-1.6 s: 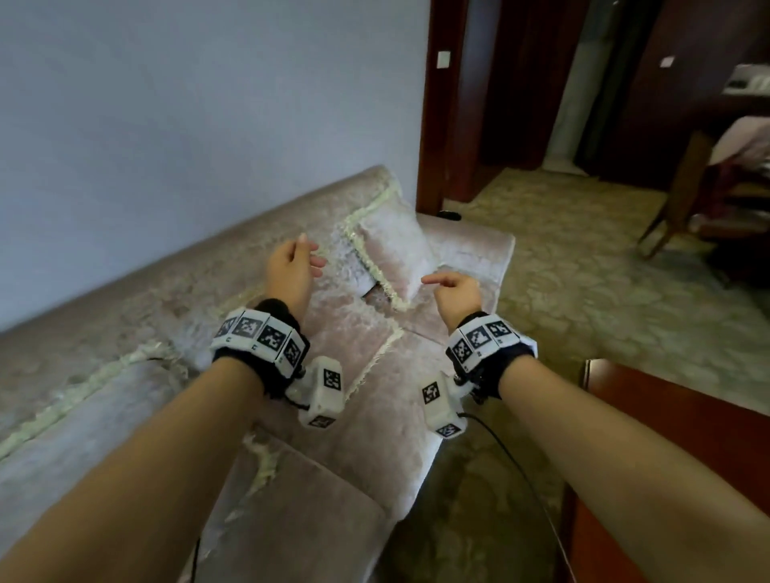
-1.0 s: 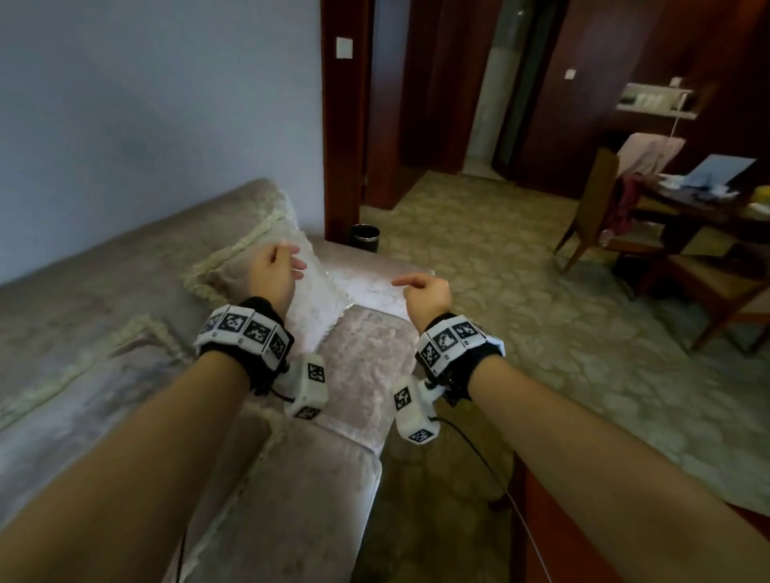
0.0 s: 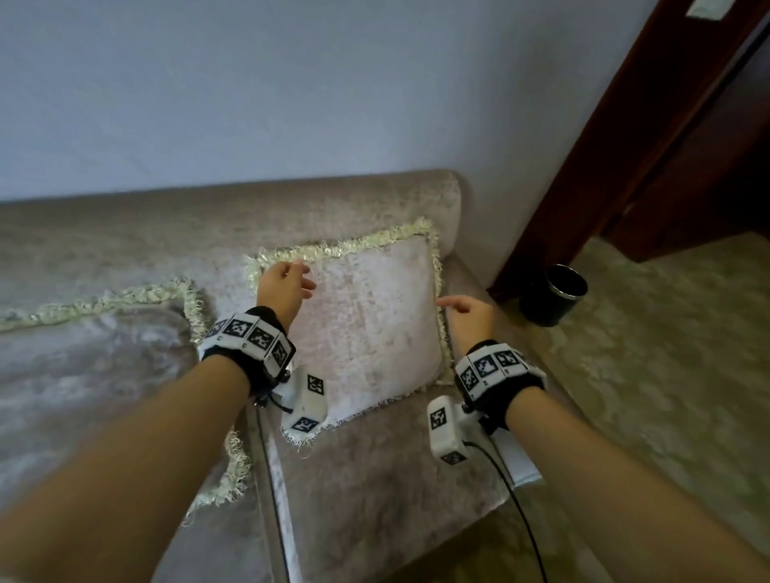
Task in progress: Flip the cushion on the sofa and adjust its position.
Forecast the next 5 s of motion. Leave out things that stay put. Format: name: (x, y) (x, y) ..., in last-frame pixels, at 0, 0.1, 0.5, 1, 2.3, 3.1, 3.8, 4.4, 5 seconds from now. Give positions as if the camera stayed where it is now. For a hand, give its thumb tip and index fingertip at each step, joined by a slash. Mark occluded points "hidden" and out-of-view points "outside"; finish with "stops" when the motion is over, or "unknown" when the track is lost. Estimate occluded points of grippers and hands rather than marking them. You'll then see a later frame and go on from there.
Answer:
fringed pinkish velvet cushion: (359, 325) (359, 325) (359, 325) (355, 316) (365, 246) (356, 281) (355, 288) (297, 278) (297, 278)
left hand: (296, 259)/(309, 269) (298, 257)/(310, 265) (273, 256)/(278, 261) (256, 292)/(259, 288) (311, 213)/(318, 170) (300, 249)/(309, 224) (300, 237)/(293, 207) (238, 247)/(215, 210) outside
right hand: (453, 316)/(431, 306) (443, 304)/(421, 296) (392, 258)/(378, 255) (324, 256)/(332, 244) (417, 190)/(418, 209) (397, 229)/(399, 238) (404, 227)/(412, 224) (352, 227)/(350, 229) (107, 316)/(112, 321)

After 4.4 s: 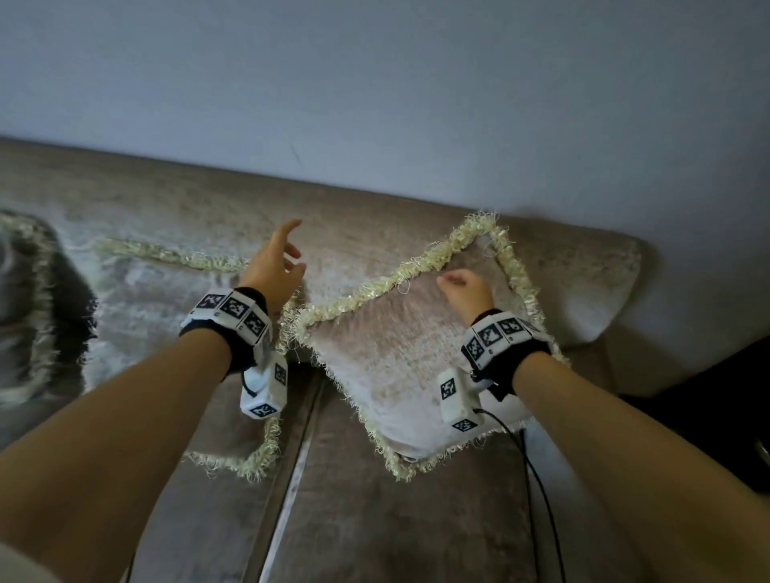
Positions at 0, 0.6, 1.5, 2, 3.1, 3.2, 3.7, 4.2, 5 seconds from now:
fringed pinkish velvet cushion: (162, 331) (162, 331) (167, 339) (172, 345) (166, 270) (174, 282) (196, 290) (196, 278) (189, 285)
left hand: (307, 263)/(301, 220) (54, 257)/(64, 232) (87, 289)/(97, 276) (89, 308)/(95, 296) (122, 189)/(127, 167) (133, 208)/(137, 191) (141, 232)/(140, 234) (144, 207)/(138, 225) (128, 219)/(118, 232)
right hand: (441, 279)/(441, 278) (188, 286)/(196, 290) (173, 275)/(197, 268) (153, 299)/(195, 279) (201, 249)/(224, 264) (213, 266)/(226, 280) (203, 281)/(248, 276) (235, 263)/(240, 264) (238, 255)/(252, 255)

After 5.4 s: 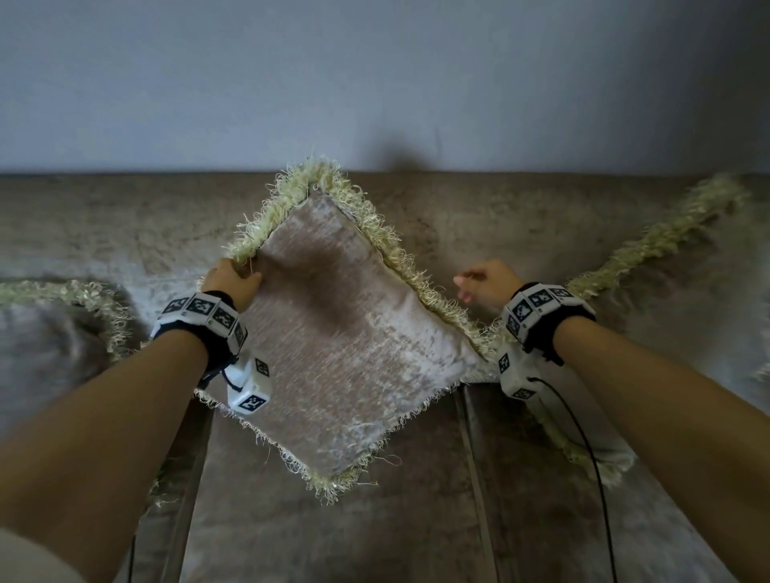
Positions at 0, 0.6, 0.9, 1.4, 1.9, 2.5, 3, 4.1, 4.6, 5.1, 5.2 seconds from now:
fringed pinkish velvet cushion: (48, 351) (48, 351) (48, 351) (48, 351) (48, 351) (48, 351) (48, 351) outside outside (8, 342) (2, 338)
left hand: (258, 276)/(236, 269) (232, 285)/(217, 290) (217, 333)/(204, 337) (4, 429)/(46, 432) outside outside outside outside outside outside outside
right hand: (455, 278)/(454, 284) (511, 298)/(499, 305) (509, 323)/(496, 331) (408, 385)/(409, 392) (26, 427)/(50, 427) outside outside outside outside outside outside

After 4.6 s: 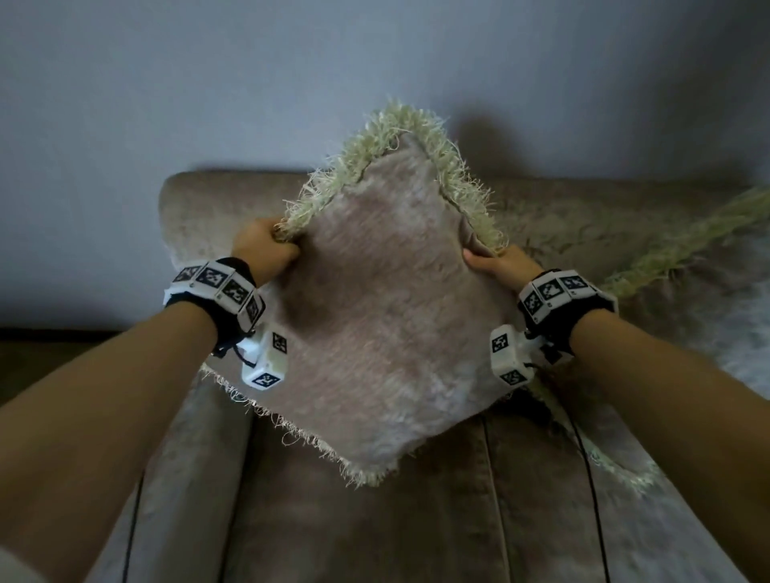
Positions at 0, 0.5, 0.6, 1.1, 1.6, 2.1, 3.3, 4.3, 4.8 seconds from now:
fringed pinkish velvet cushion: (375, 307) (372, 329) (372, 324) (359, 354) (361, 351) (342, 341) (350, 342) (348, 345) (356, 354)
left hand: (295, 249)/(297, 243) (290, 291)/(297, 292) (287, 283)/(293, 288) (293, 310)/(279, 301) (326, 267)/(330, 268) (275, 248)/(281, 252) (280, 261)/(280, 260) (281, 259)/(275, 262) (316, 234)/(302, 231)
right hand: (459, 255)/(464, 269) (449, 300)/(473, 304) (452, 294)/(473, 301) (453, 314)/(461, 319) (444, 319)/(451, 319) (428, 276)/(432, 277) (433, 327)/(450, 313) (459, 311)/(464, 294) (492, 263)/(488, 263)

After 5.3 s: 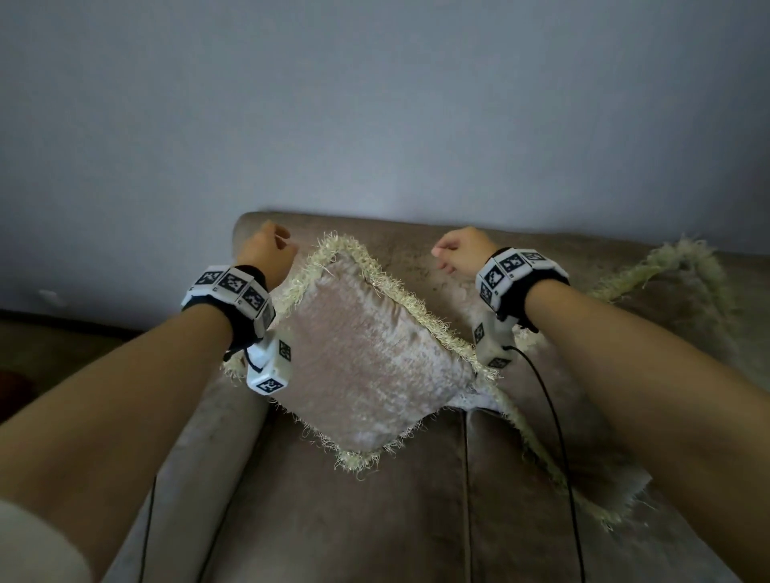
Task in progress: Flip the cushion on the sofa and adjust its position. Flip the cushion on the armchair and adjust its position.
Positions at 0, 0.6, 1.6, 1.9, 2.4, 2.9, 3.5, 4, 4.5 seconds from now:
left hand: (295, 240)/(286, 236) outside unknown
right hand: (434, 248)/(433, 255) (194, 268)/(195, 283) unknown

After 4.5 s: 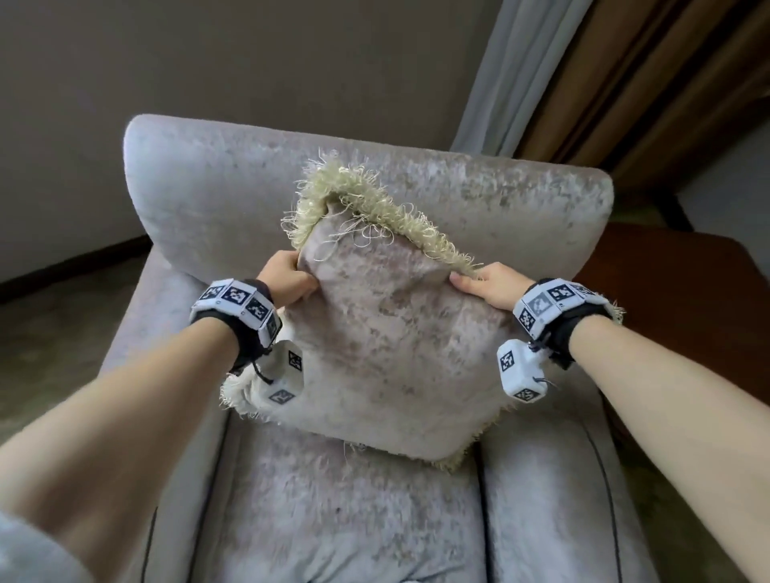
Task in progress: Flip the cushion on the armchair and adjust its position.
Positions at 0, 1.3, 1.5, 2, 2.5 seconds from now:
fringed pale velvet cushion: (385, 331) (373, 302) (375, 290) (370, 295) (369, 297)
left hand: (306, 288)/(313, 284) (291, 283)/(288, 279) (290, 259)/(288, 260) (285, 254)/(278, 252) (278, 245)/(270, 240)
right hand: (445, 276)/(476, 299) (437, 297)/(465, 304) (447, 273)/(481, 280) (438, 286)/(457, 296) (441, 289)/(456, 287)

